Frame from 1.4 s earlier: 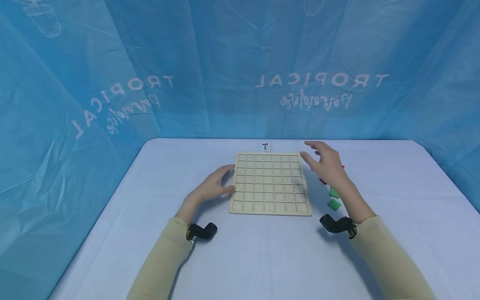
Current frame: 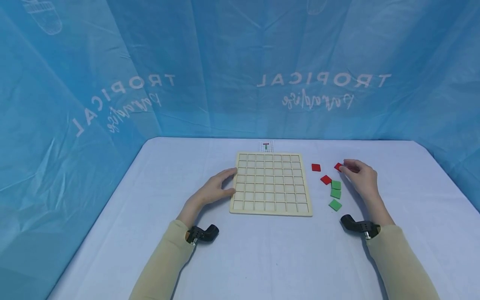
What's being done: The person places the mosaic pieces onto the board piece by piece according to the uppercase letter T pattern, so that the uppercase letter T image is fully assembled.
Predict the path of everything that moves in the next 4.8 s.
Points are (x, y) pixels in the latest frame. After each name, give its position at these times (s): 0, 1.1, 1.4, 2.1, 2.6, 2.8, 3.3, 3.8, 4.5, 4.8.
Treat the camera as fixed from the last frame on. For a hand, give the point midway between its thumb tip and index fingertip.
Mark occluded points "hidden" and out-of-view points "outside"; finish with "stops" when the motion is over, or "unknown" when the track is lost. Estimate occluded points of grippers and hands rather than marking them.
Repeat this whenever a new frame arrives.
red square tile: (338, 167) (335, 149) (320, 144) (286, 142) (273, 147) (269, 149) (261, 154) (259, 162) stops
right hand: (337, 163) (331, 147) (317, 142) (283, 142) (270, 146) (265, 148) (258, 153) (256, 161) stops

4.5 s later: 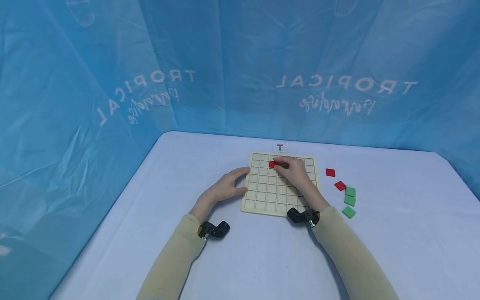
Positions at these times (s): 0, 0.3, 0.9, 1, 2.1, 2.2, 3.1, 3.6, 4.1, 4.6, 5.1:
red square tile: (330, 172) (330, 172) (330, 172) (330, 172) (330, 172) (330, 172) (330, 172) (329, 172) (328, 162) (316, 157) (295, 155)
right hand: (268, 163) (268, 163) (270, 158) (271, 157) (320, 154) (322, 156) (326, 169) (325, 169) (324, 160) (312, 155) (291, 154)

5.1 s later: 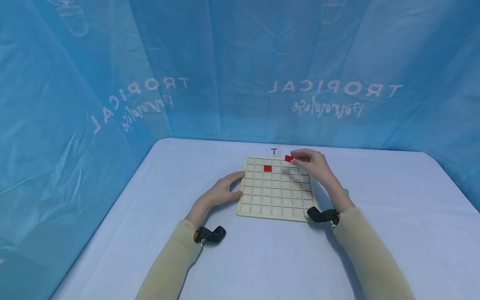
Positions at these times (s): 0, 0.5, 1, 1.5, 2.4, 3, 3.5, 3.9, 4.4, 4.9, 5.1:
red square tile: (289, 158) (280, 159) (276, 163) (276, 168) stops
right hand: (285, 157) (276, 158) (273, 161) (272, 166) (272, 166) (273, 162) (278, 154) (296, 155) (316, 160) (327, 166) (329, 170)

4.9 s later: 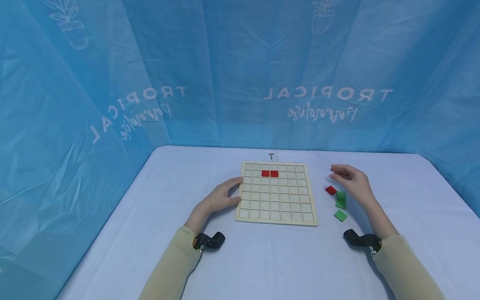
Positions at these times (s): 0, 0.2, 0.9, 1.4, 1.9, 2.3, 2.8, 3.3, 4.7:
red square tile: (331, 190) (331, 190) (330, 190) (330, 189) (333, 177) (324, 168) (304, 163) (293, 162) (283, 173)
right hand: (324, 170) (325, 174) (326, 184) (324, 188) (327, 176) (318, 166) (298, 161) (287, 161) (277, 171)

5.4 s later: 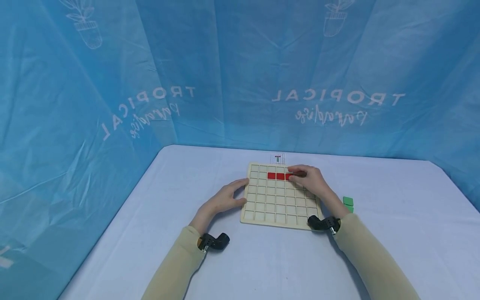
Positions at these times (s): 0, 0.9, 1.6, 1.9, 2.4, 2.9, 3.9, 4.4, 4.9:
green square tile: (348, 201) (348, 201) (348, 201) (348, 201) (348, 199) (348, 199) (326, 167) (298, 166) (285, 169)
right hand: (283, 172) (330, 163) (347, 185) (344, 193) (342, 196) (342, 197) (321, 166) (294, 165) (281, 167)

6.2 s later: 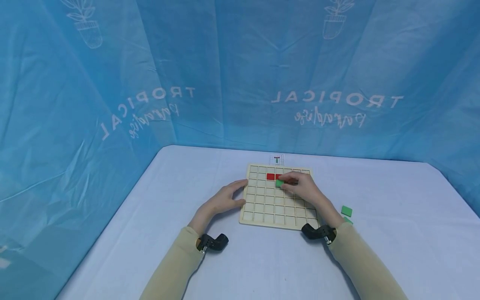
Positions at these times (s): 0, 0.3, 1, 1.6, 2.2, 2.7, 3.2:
right hand: (274, 182) (273, 182) (273, 183) (275, 176) (299, 160) (329, 167) (343, 178)

